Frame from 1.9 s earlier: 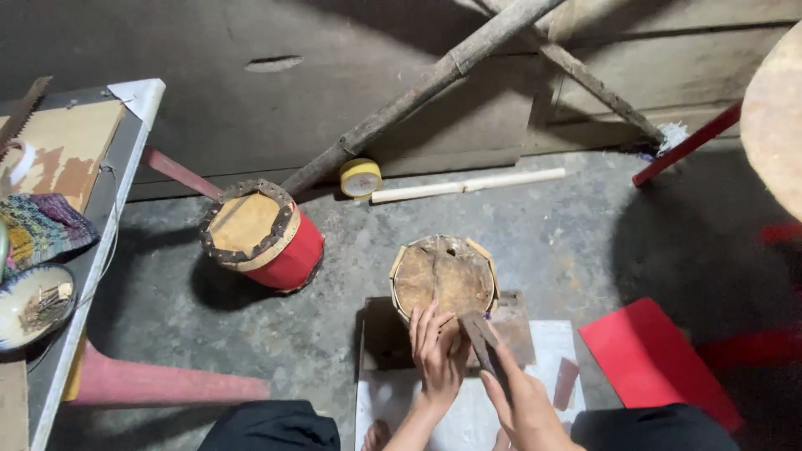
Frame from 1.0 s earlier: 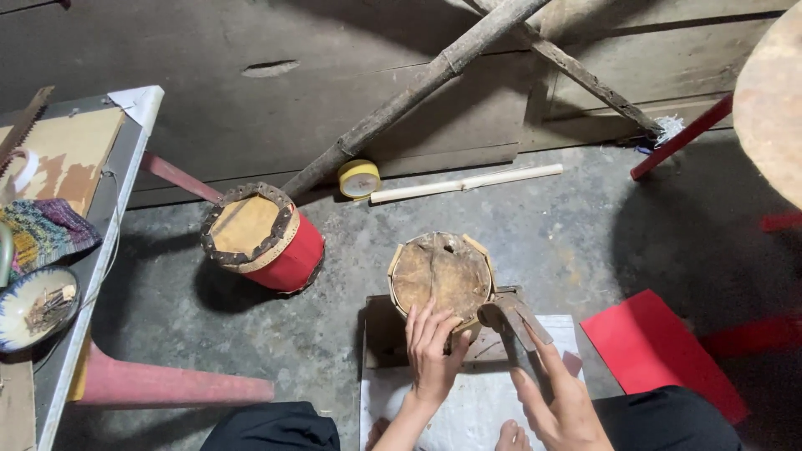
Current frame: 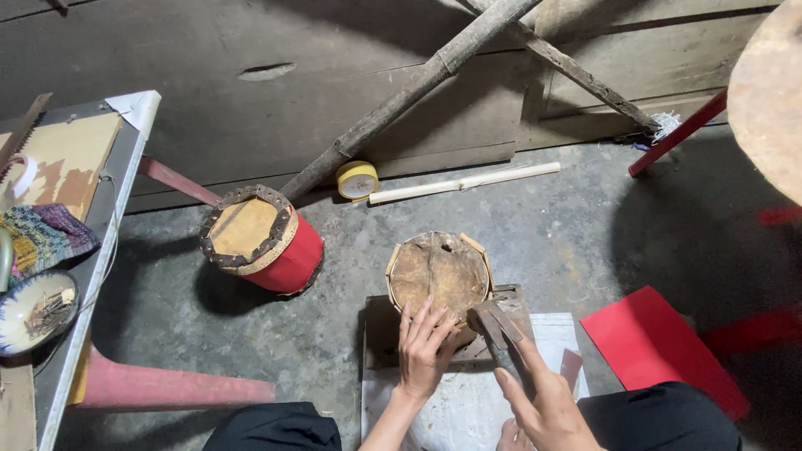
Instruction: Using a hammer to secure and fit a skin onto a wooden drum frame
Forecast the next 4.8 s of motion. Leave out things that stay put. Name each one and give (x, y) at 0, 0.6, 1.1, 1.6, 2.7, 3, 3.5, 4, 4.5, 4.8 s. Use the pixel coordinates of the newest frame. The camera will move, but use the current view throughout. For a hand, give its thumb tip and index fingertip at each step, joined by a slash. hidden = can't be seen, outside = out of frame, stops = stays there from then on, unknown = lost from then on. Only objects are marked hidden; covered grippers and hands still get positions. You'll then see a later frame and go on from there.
claw hammer: (501, 350) (487, 343) (498, 343) (495, 344) (509, 350) (489, 348) (485, 342) (486, 340) (493, 341) (493, 340)
right hand: (503, 383)/(516, 338) (484, 367)/(491, 328) (494, 370)/(501, 331) (489, 368)/(495, 314) (504, 373)/(511, 319) (486, 369)/(491, 315) (480, 364)/(484, 313) (486, 365)/(490, 320) (490, 369)/(492, 318) (493, 365)/(493, 319)

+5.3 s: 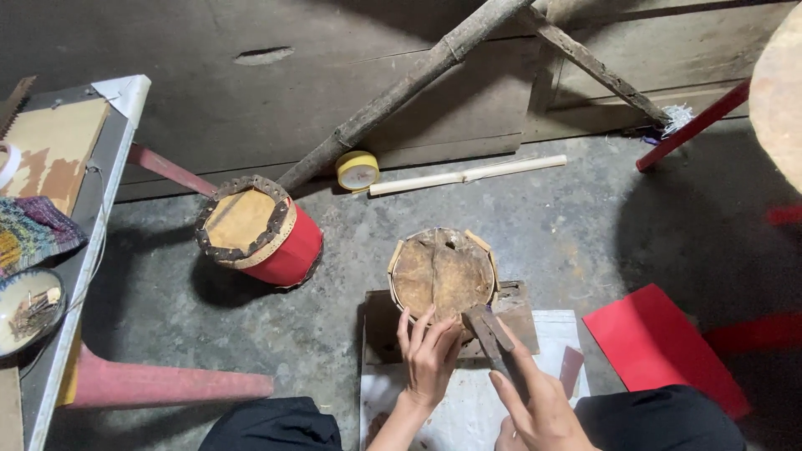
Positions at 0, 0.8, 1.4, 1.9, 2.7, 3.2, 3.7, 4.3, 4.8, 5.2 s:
claw hammer: (495, 350) (494, 340) (485, 343) (479, 365) (465, 362) (509, 347) (495, 345) (476, 359) (463, 358) (458, 361)
right hand: (494, 377)/(495, 324) (491, 366)/(495, 318) (488, 369)/(485, 316) (495, 395)/(485, 345) (487, 391)/(463, 348) (513, 374)/(506, 320) (501, 374)/(498, 322) (492, 391)/(480, 340) (489, 392)/(464, 347) (476, 399)/(460, 352)

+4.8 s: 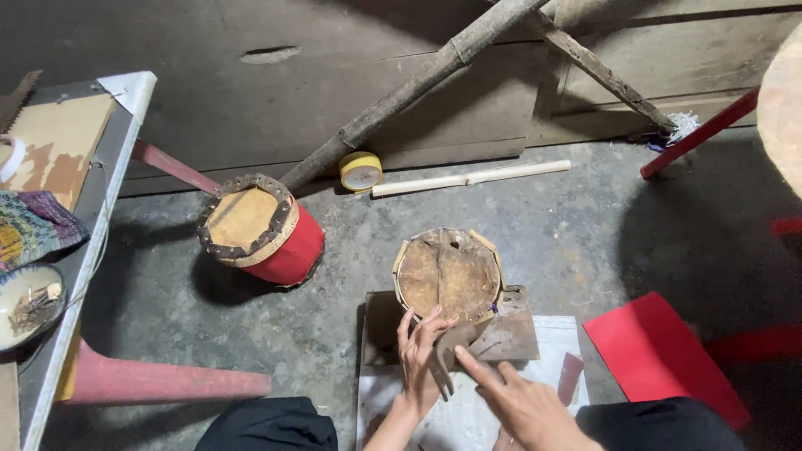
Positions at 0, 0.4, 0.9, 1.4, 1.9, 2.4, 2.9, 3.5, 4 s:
claw hammer: (461, 362) (456, 365) (490, 351) (504, 348) (486, 350) (500, 346) (494, 350) (494, 356) (534, 355)
left hand: (452, 336)/(447, 327) (452, 339)/(449, 329) (459, 335)/(449, 327) (457, 333)/(449, 327) (461, 334)/(449, 328) (460, 335)/(452, 328) (459, 335)/(451, 330) (465, 343)/(451, 329) (469, 338)/(456, 316)
right hand: (486, 397)/(462, 352) (473, 404)/(458, 356) (491, 375)/(486, 320) (508, 378)/(503, 319) (493, 375)/(487, 323) (500, 375)/(497, 321) (498, 378)/(495, 323) (494, 378)/(492, 322) (534, 373)/(536, 332)

